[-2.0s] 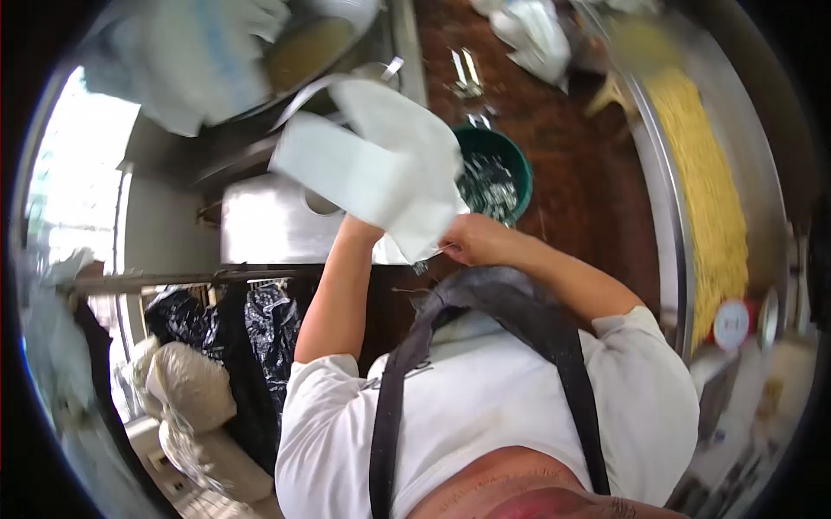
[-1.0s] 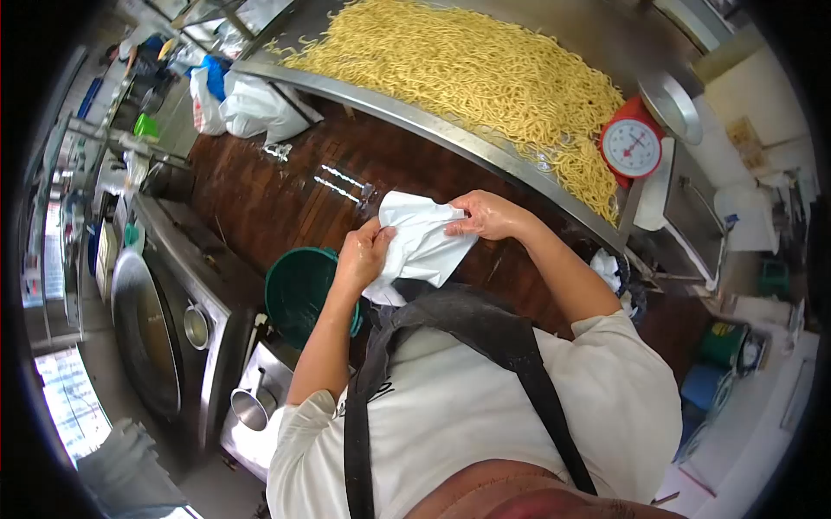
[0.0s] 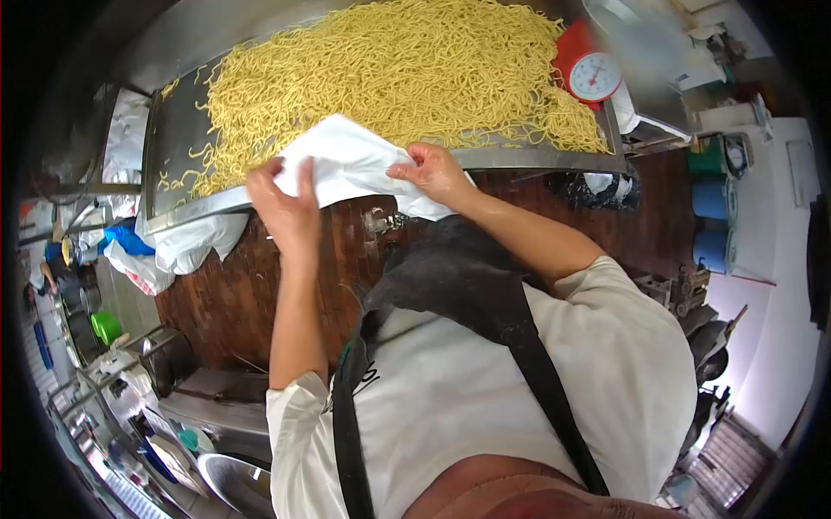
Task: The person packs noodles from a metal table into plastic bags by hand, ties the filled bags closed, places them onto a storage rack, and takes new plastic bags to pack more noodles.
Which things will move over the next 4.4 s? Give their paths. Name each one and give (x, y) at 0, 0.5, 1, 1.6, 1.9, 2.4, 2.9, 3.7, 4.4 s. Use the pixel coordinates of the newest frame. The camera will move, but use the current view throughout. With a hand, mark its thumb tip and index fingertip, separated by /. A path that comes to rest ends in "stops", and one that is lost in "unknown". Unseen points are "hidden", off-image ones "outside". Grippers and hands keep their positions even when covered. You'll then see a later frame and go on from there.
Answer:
white plastic bag: (353, 163) (367, 101) (329, 108) (316, 93) (309, 99) (316, 98) (315, 104) (315, 98) (310, 105)
left hand: (308, 161)/(279, 159) (285, 102)/(291, 100) (268, 132)/(270, 125) (272, 116)/(272, 111) (260, 126)/(261, 121) (271, 129)/(273, 122) (274, 138)/(277, 133) (276, 127)/(277, 122) (264, 138)/(267, 135)
right hand: (388, 174)/(406, 174) (446, 109)/(454, 96) (417, 74)/(414, 40) (423, 79)/(417, 58) (433, 43)/(436, 22) (440, 55)/(450, 34) (438, 48)/(457, 33) (422, 58)/(420, 34) (429, 78)/(426, 60)

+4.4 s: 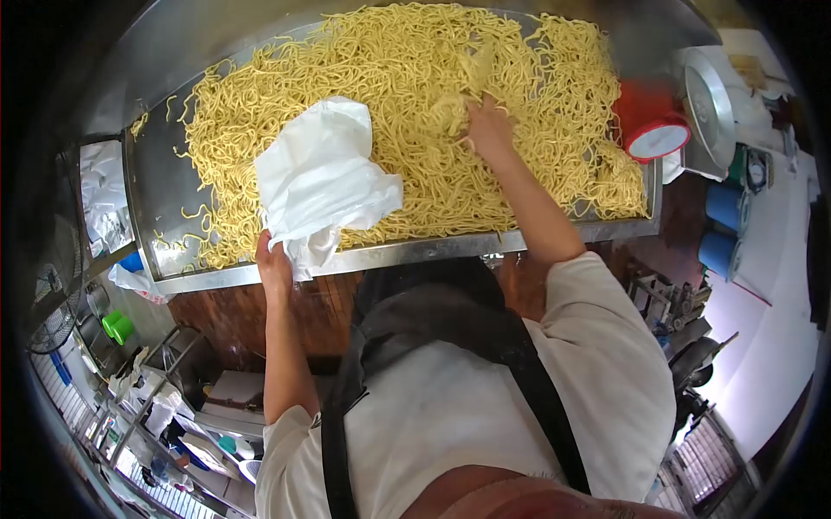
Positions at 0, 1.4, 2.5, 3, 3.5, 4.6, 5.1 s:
white plastic bag: (323, 182) (314, 185) (275, 208) (254, 221) (248, 225) (213, 254) (222, 254)
bunch of yellow noodles: (465, 110) (466, 110) (444, 141) (485, 119) (432, 150) (388, 107) (409, 143)
left hand: (277, 240)/(278, 230) (270, 241)/(271, 233) (231, 258)/(226, 249) (212, 272)/(210, 262) (208, 275)/(208, 263) (188, 296)/(193, 286) (201, 295)/(200, 285)
right hand: (474, 138)/(470, 108) (479, 93)/(487, 70) (456, 166)/(464, 139) (504, 138)/(512, 88) (450, 146)/(453, 111) (456, 115)/(426, 81) (430, 157)/(428, 107)

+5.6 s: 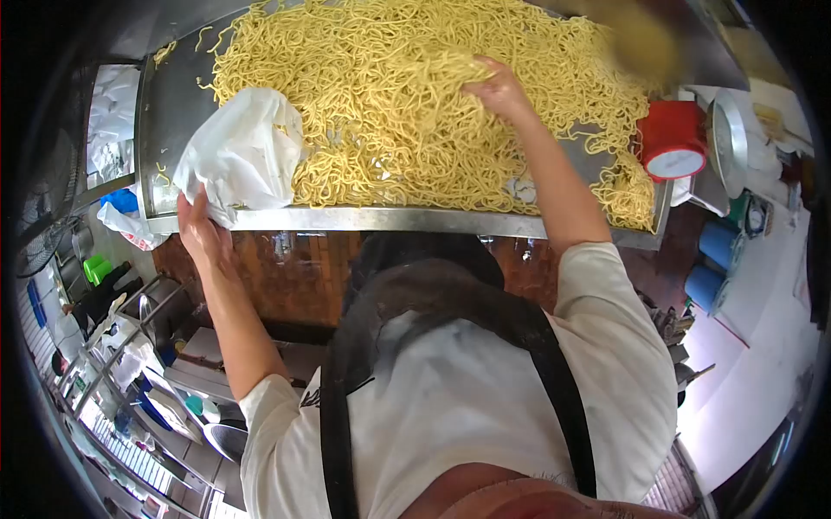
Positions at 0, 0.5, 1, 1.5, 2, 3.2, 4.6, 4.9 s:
white plastic bag: (244, 153) (260, 31) (395, 37) (291, 99) (283, 104) (262, 113) (229, 143) (239, 154)
bunch of yellow noodles: (444, 88) (617, 69) (428, 139) (369, 106) (369, 112) (310, 96) (259, 111) (255, 134)
left hand: (204, 187)/(195, 170) (201, 33)/(195, 20) (361, 76)/(351, 52) (287, 158)/(285, 146) (241, 151)/(248, 139) (287, 173)/(274, 158) (249, 185)/(242, 161) (213, 199)/(215, 180)
right hand: (460, 88)/(469, 65) (684, 66)/(686, 39) (429, 124)/(411, 90) (409, 133)/(401, 104) (437, 135)/(427, 105) (260, 137)/(247, 119) (239, 128)/(228, 113) (384, 108)/(366, 83)

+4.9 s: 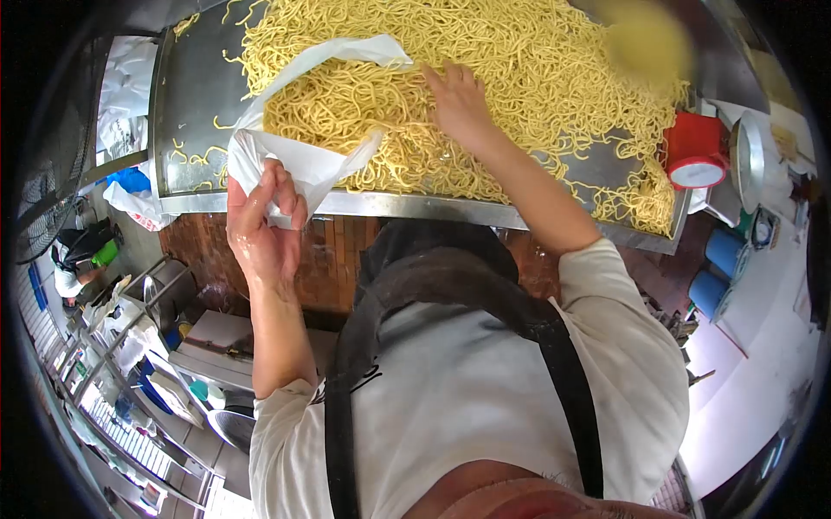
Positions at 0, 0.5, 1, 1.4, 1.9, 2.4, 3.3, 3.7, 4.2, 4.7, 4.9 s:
white plastic bag: (301, 127) (305, 114) (292, 115) (277, 125) (290, 131) (303, 128) (317, 124) (312, 117) (307, 112) (306, 116) (301, 118)
bunch of yellow noodles: (322, 106) (301, 109) (305, 102) (289, 108) (305, 113) (317, 112) (326, 111) (323, 106) (316, 103) stops
left hand: (266, 176)/(269, 155) (277, 186)/(277, 163) (254, 186)/(251, 160) (250, 184)/(250, 164) (255, 184)/(257, 164) (270, 175)/(269, 164) (286, 172)/(281, 159) (282, 174)/(277, 160) (275, 169)/(272, 157) (279, 177)/(273, 167) (270, 176)/(264, 166)
right hand: (438, 96)/(422, 68) (297, 120)/(289, 101) (422, 45)/(411, 19) (380, 80)/(378, 47) (443, 55)/(466, 31) (448, 105)/(443, 95) (495, 106)/(490, 92) (566, 76)/(564, 70) (680, 57)/(705, 53) (451, 76)/(445, 52) (446, 74)/(444, 52)

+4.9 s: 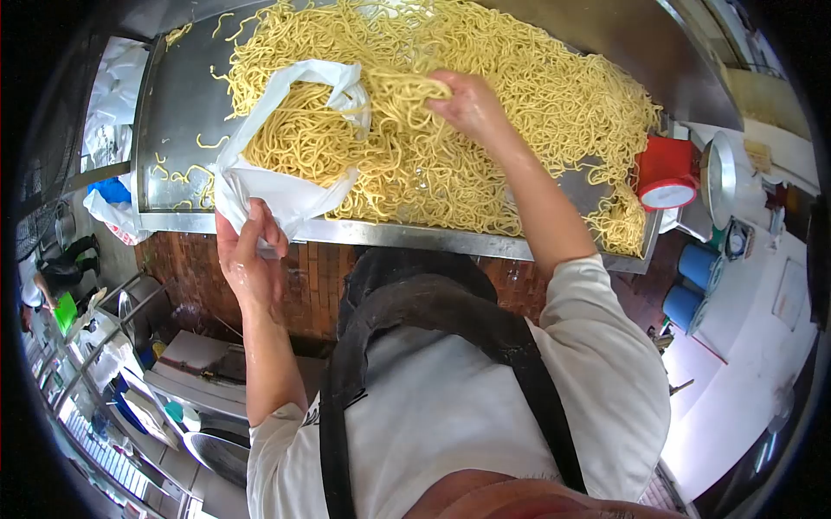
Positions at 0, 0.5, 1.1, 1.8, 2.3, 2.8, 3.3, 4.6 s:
white plastic bag: (288, 148) (286, 147) (284, 152) (270, 162) (273, 168) (246, 173) (262, 165) (249, 172)
bunch of yellow noodles: (301, 135) (301, 134) (296, 141) (295, 143) (300, 156) (254, 151) (240, 193) (219, 194)
left hand: (257, 204)/(251, 193) (258, 204)/(252, 194) (263, 213)/(255, 199) (282, 225)/(271, 207) (270, 254)/(268, 253) (218, 235)/(222, 196) (209, 242)/(203, 204) (195, 250)/(190, 212)
right hand: (427, 107)/(426, 85) (484, 128)/(461, 91) (430, 120)/(431, 97) (258, 184)/(250, 151) (373, 132)/(364, 82) (217, 176)/(215, 167) (293, 135)/(287, 129) (251, 189)/(231, 180)

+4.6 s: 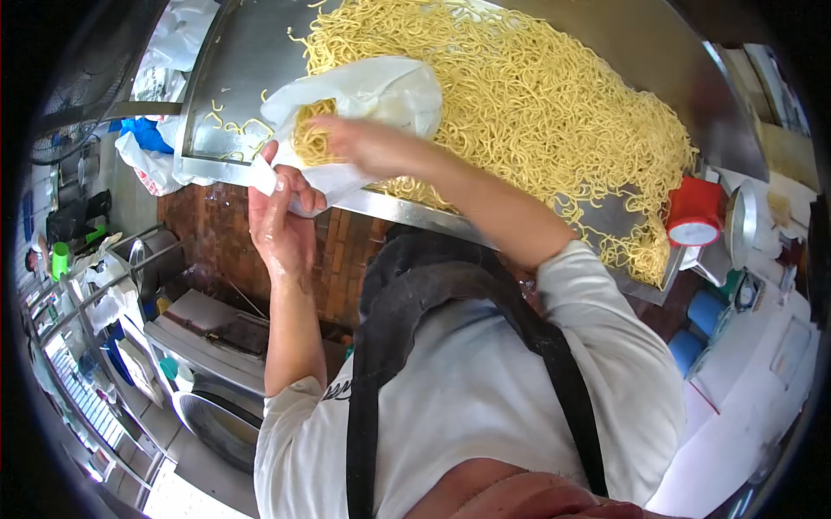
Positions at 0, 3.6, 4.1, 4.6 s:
white plastic bag: (357, 119) (768, 316) (770, 306) (769, 295)
bunch of yellow noodles: (319, 132) (769, 277) (775, 305) (771, 297)
left hand: (282, 179)/(277, 145) (794, 303)/(798, 299) (800, 287)/(801, 271) unknown
right hand: (335, 143)/(315, 130) (761, 247)/(762, 243) unknown

